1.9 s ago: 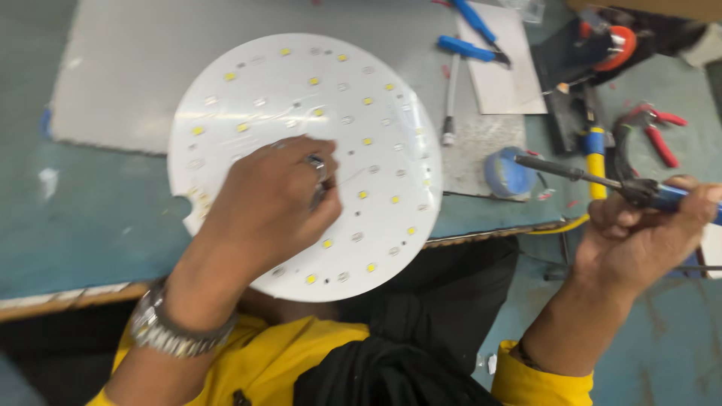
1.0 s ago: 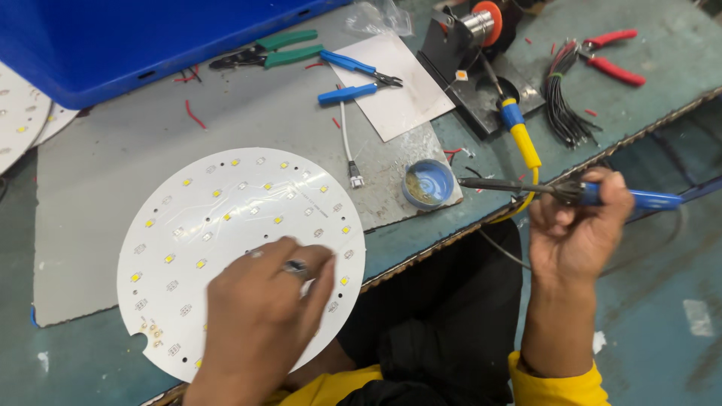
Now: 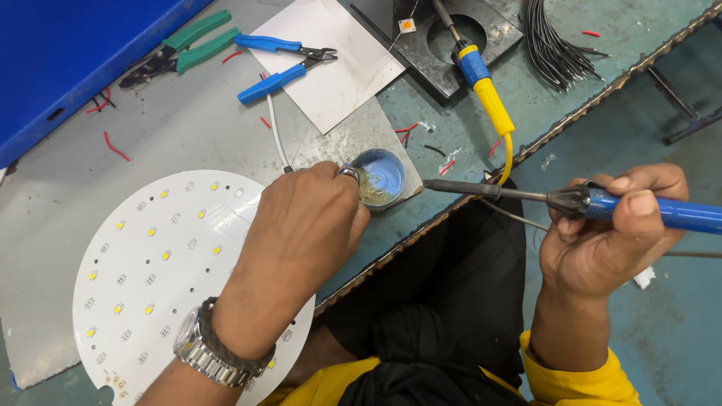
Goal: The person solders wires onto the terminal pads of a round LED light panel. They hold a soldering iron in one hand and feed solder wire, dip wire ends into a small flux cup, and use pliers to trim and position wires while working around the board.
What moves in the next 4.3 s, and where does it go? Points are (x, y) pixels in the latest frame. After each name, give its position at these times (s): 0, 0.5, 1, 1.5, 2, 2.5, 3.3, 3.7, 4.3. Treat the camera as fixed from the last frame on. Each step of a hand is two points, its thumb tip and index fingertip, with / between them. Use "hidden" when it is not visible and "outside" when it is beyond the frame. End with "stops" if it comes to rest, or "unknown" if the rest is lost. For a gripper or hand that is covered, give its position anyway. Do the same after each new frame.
blue soldering iron: (578, 202) (574, 206) (575, 206) (550, 82) (486, 66) (479, 58) (523, 97) (396, 180) (288, 231)
thin silver wire: (365, 180) (360, 193) (306, 244) (248, 298) (185, 386) (191, 376) (143, 371) (181, 326) (192, 322)
left hand: (356, 201)/(335, 213) (354, 216)/(334, 225) (343, 232)/(320, 245) (252, 325)/(240, 325) outside/(187, 405) (194, 403)/(186, 404) (135, 403)/(119, 405) (170, 337)/(160, 335) (183, 335)/(177, 330)
right hand: (646, 196)/(620, 201) (638, 198)/(615, 202) (640, 201)/(615, 203) (598, 49)/(619, 49) (486, 63)/(511, 46) (477, 58)/(507, 44) (564, 105)/(546, 122) (432, 158)/(428, 159) (275, 231)/(308, 193)

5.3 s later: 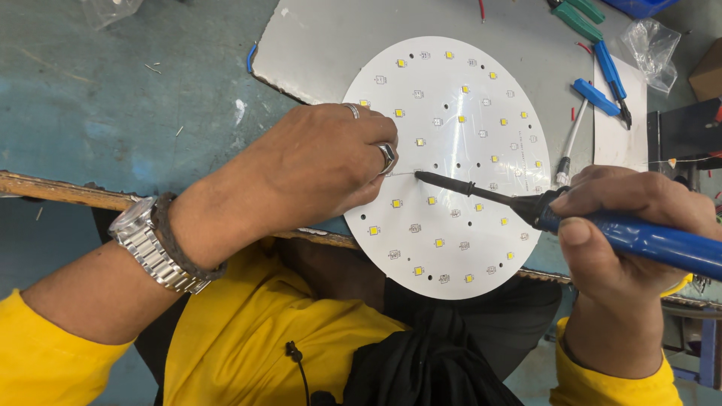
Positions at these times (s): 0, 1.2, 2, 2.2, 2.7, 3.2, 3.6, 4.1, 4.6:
blue soldering iron: (545, 211) (545, 199) (553, 200) (659, 200) outside outside stops
thin silver wire: (399, 174) (399, 174) (400, 172) (391, 173) (347, 171) (363, 171) (373, 162) (384, 153) (378, 151)
blue-handled cutting pliers: (606, 89) (606, 89) (606, 89) (606, 89) (606, 89) (606, 89) (589, 75) outside (593, 134)
left hand: (375, 174)/(367, 170) (374, 174)/(367, 170) (379, 174)/(370, 166) (366, 180)/(355, 168) (320, 177)/(320, 168) (335, 176)/(334, 164) (366, 170)/(364, 161) (363, 152)/(359, 147) (350, 150)/(348, 147)
right hand: (564, 218)/(591, 200) (571, 200)/(589, 189) (591, 203)/(602, 196) (704, 204)/(680, 203) outside (701, 138)/(703, 116) (564, 105)/(584, 49) (702, 73)/outside (654, 107)/(612, 43)

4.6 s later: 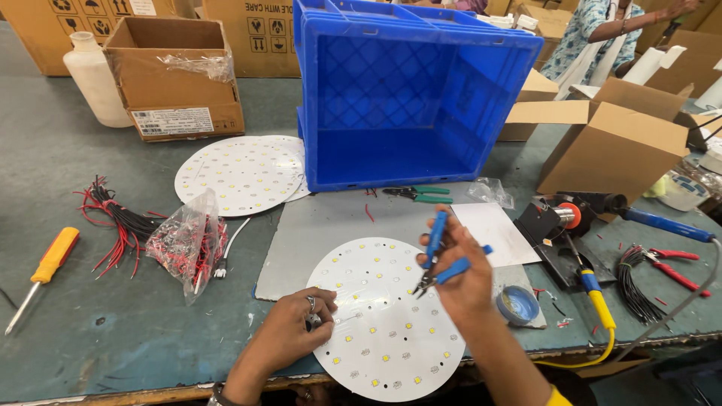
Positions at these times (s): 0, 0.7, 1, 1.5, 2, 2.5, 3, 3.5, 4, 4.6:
thin silver wire: (346, 319) (347, 322) (348, 323) (350, 322) (351, 324) (356, 326) stops
blue-handled cutting pliers: (441, 258) (423, 259) (427, 262) (425, 263) (433, 264) (430, 267) (410, 285) (385, 294) (377, 295) (377, 294)
left hand: (326, 326)/(325, 325) (328, 329)/(326, 325) (329, 330)/(328, 326) (330, 331)/(326, 329) (332, 331)/(330, 331) (338, 334)/(339, 335) (344, 338)/(343, 335) (346, 339)/(343, 341) (343, 339)/(341, 342) (348, 335)/(344, 335)
right hand: (471, 231)/(441, 209) (477, 233)/(415, 212) (473, 230)/(419, 215) (469, 243)/(424, 215) (511, 237)/(437, 215) (496, 247)/(438, 222) (506, 275)/(439, 248) (476, 281)/(416, 261) (465, 272)/(409, 262) (468, 271)/(408, 258)

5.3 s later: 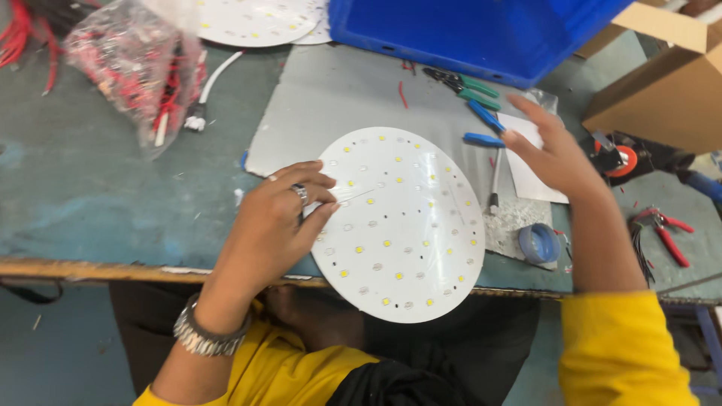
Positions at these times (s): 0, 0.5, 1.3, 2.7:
thin silver wire: (359, 195) (274, 178) (481, 277) (434, 282)
small blue flux cup: (538, 242) (538, 242) (512, 282) (492, 264)
left hand: (332, 207)/(330, 200) (262, 198)/(251, 196) (464, 297)/(463, 297) (423, 294)/(420, 294)
right hand: (508, 139)/(514, 101) (500, 278)/(579, 230) (460, 294)/(579, 274) (461, 284)/(545, 237)

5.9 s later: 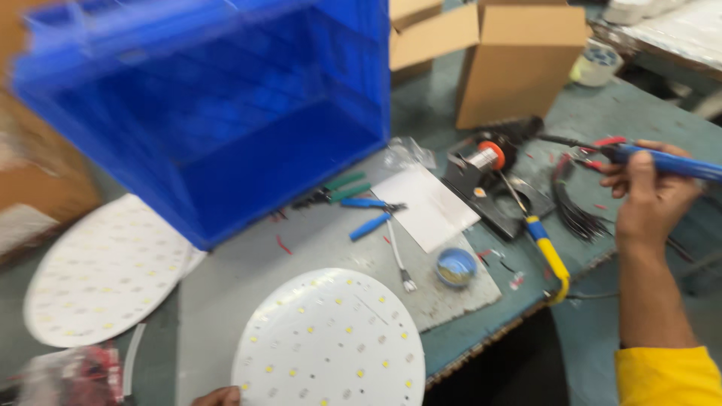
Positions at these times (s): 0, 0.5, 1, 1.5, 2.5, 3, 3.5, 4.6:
blue soldering iron: (620, 153) (654, 228) (610, 217) (494, 240) (487, 240) (522, 213) (538, 210) (432, 274)
thin silver wire: hidden (232, 392) (240, 397) (248, 403) outside (258, 405) (258, 401) outside
left hand: (247, 365)/(241, 373) (250, 398)/(243, 405) unknown
right hand: (638, 153)/(634, 153) (719, 213)/(682, 234) (683, 204)/(658, 205) (517, 240)/(527, 228) (521, 240)/(527, 231) (563, 202)/(571, 196) (597, 191)/(601, 186) (516, 210)/(504, 227)

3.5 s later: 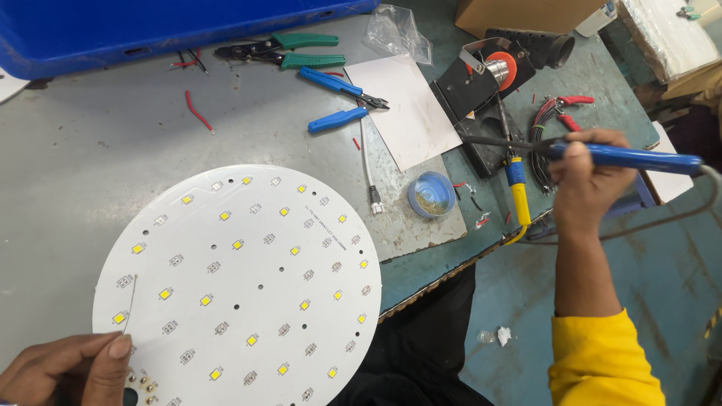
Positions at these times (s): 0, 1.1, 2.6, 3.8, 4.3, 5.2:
blue soldering iron: (555, 149) (484, 150) (351, 315) (311, 346) (326, 326) (312, 345)
thin silver wire: (131, 304) (178, 341) (194, 374) stops
left hand: (115, 338)/(108, 345) (155, 373)/(142, 373) (175, 395)/(159, 405) stops
right hand: (576, 144)/(579, 140) (525, 143)/(501, 159) (369, 334)/(380, 285) (319, 370)/(336, 315) (335, 345)/(349, 294) (315, 363)/(335, 314)

